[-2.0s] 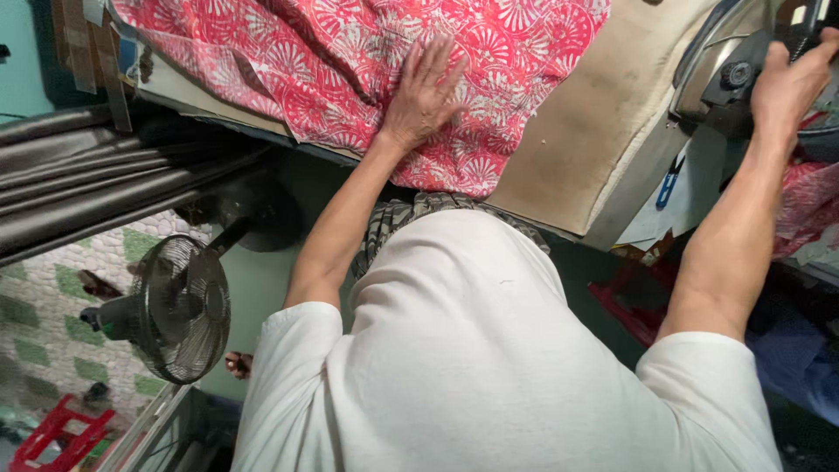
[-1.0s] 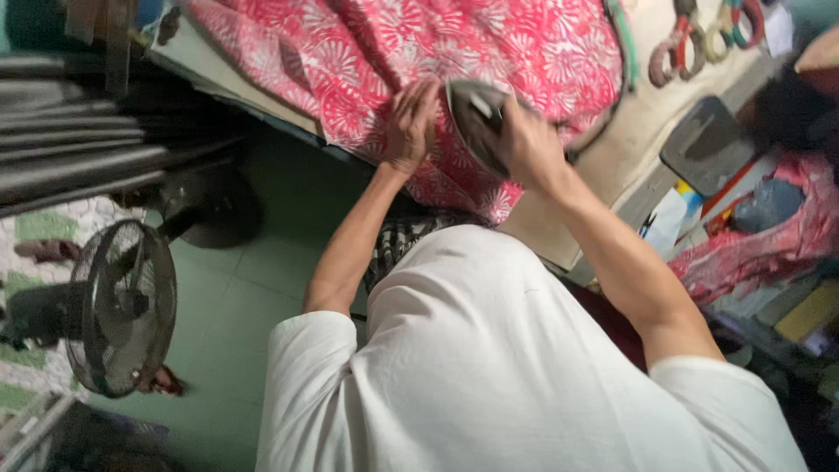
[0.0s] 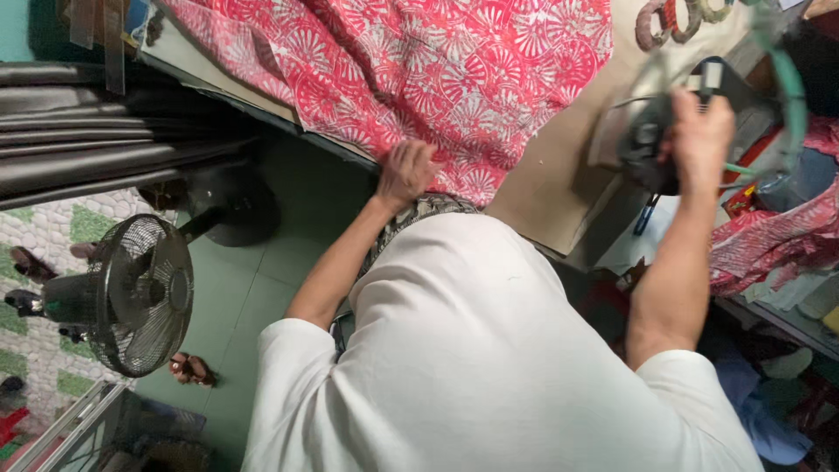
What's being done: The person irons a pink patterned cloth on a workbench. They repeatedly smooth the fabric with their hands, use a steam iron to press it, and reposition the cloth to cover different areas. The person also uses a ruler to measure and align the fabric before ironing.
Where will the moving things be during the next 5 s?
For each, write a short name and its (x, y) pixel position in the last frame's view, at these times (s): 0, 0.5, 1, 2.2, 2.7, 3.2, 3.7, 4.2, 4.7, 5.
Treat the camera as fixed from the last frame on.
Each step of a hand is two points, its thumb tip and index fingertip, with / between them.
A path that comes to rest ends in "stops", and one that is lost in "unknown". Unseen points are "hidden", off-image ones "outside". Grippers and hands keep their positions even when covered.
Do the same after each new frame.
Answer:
pink patterned cloth: (419, 79) (426, 75) (407, 72) (403, 80) (391, 78) (391, 78) (391, 78) (391, 78) (397, 76) (395, 69)
steam iron: (658, 134) (718, 147) (718, 147) (718, 147) (718, 147) (708, 142) (493, 96) (493, 76) (466, 75) (469, 59)
left hand: (450, 164)/(439, 146) (452, 162)/(451, 161) (478, 185)/(474, 177) (464, 99)/(441, 15) (479, 116)/(492, 69) (472, 96)/(477, 43) (450, 119)/(449, 48) (438, 110)/(432, 28) (499, 45)/(488, 32) (496, 41)/(492, 33)
right hand: (676, 86)/(684, 110) (673, 110)/(704, 88) (565, 95)/(570, 98) (452, 113)/(496, 63) unknown

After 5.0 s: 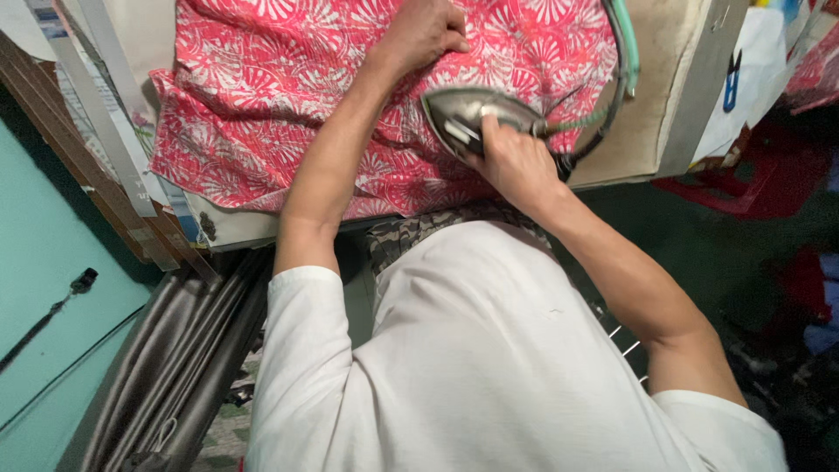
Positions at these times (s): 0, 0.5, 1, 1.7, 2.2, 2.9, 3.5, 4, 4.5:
pink patterned cloth: (387, 105) (381, 105) (398, 103) (398, 103) (398, 103) (398, 103) (399, 105) (414, 94) (463, 83)
steam iron: (482, 126) (483, 137) (479, 135) (595, 147) (551, 136) (572, 126) (820, 32) (813, 16) (813, 16)
left hand: (484, 55)/(476, 49) (493, 61)/(473, 58) outside/(429, 12) (445, 85)/(445, 60) (538, 69)/(543, 66) (470, 132)/(478, 117) (500, 198)/(473, 180) (490, 182)/(485, 187) (559, 209)/(566, 206)
right hand: (465, 160)/(493, 139) (454, 157)/(484, 130) (430, 122)/(468, 110) (563, 126)/(591, 107) (508, 148)/(536, 118) (534, 106)/(562, 86) outside outside (658, 70)/(678, 59)

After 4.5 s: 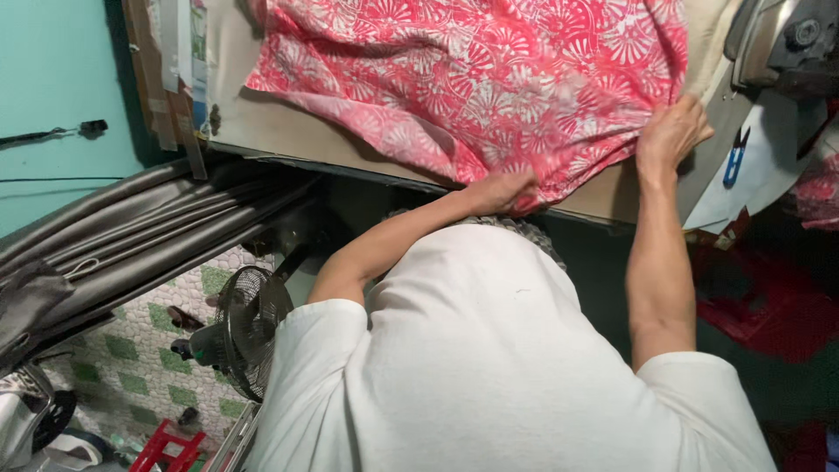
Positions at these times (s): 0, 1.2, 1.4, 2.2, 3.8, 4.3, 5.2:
steam iron: (792, 46) (799, 33) (800, 31) (500, 97) (799, 37) stops
left hand: (536, 201)/(543, 199) (497, 109)/(475, 54) (485, 97)/(463, 47) (466, 95)/(439, 42) (498, 157)/(491, 143) (512, 191)/(494, 179) (494, 108)/(466, 55)

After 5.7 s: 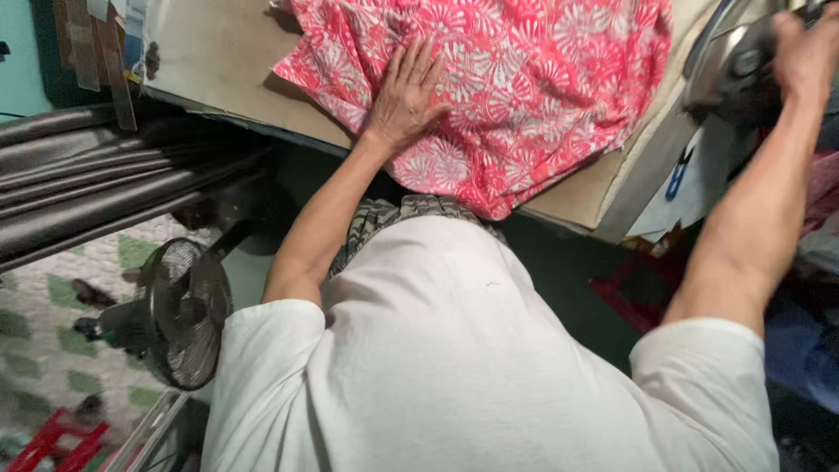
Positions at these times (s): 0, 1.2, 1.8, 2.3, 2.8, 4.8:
pink patterned cloth: (485, 92) (485, 92) (475, 71) (483, 66) (504, 80) (504, 79)
steam iron: (747, 68) (474, 101) (715, 91) (758, 88) (758, 88) (750, 87)
left hand: (468, 105)/(455, 44) (361, 25)/outside (464, 150)/(451, 132) (458, 141)/(453, 144) (518, 192)/(514, 189) (447, 83)/(441, 49)
right hand: outside (468, 116)/(487, 89) (727, 39)/(747, 49) (709, 59)/(746, 20) (631, 117)/(634, 99) (793, 3)/(780, 29)

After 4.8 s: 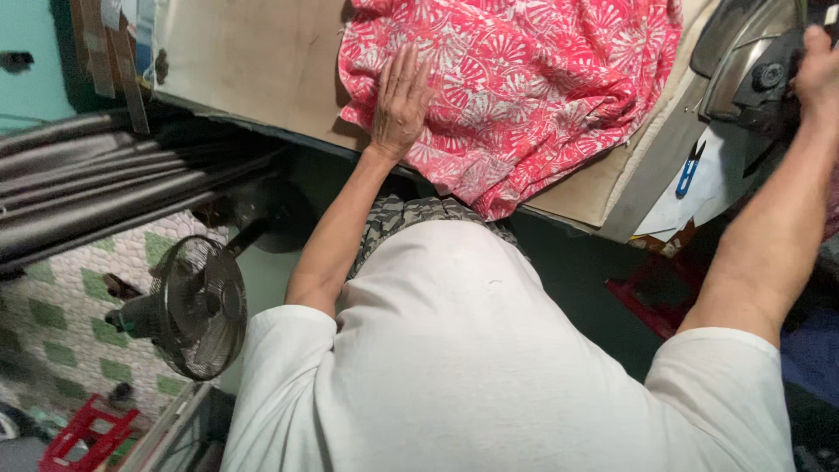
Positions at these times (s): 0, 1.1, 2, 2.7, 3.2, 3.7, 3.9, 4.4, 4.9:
pink patterned cloth: (511, 89) (511, 89) (498, 67) (512, 75) (518, 72) (528, 74) (543, 84) (540, 87) (533, 91)
steam iron: (763, 79) (458, 99) (767, 43) (761, 57) stops
left hand: (444, 80)/(435, 46) (299, 68)/(300, 46) (474, 132)/(476, 124) (496, 134)/(505, 126) (481, 152)/(489, 141) (515, 169)/(515, 167) (465, 60)/(488, 30) (440, 32)/(429, 4) (441, 18)/(445, 5)
right hand: outside/(797, 18) (461, 115)/(486, 92) outside (622, 93)/(622, 75) (484, 137)/(526, 80) (494, 145)/(523, 75) (458, 97)/(488, 40) (676, 36)/outside (805, 4)/outside

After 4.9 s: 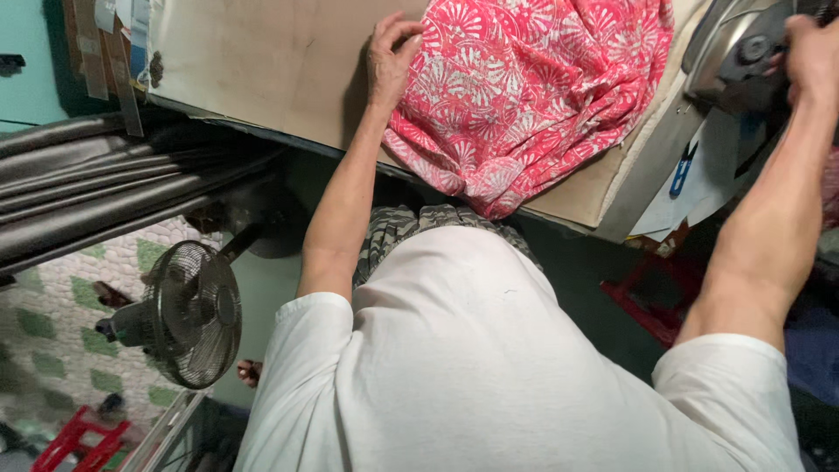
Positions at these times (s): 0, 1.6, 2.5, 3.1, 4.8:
pink patterned cloth: (524, 94) (497, 73) (551, 70) (577, 95) outside
steam iron: (750, 55) (438, 75) (731, 54) (731, 54) hidden
tan oval pressing pad: (399, 62) (399, 62) (399, 62) (456, 77) outside
left hand: (431, 24)/(435, 11) (354, 37)/(360, 28) (541, 151)/(551, 147) (454, 77)/(424, 47) outside
right hand: (787, 5)/outside (437, 81)/(459, 60) unknown

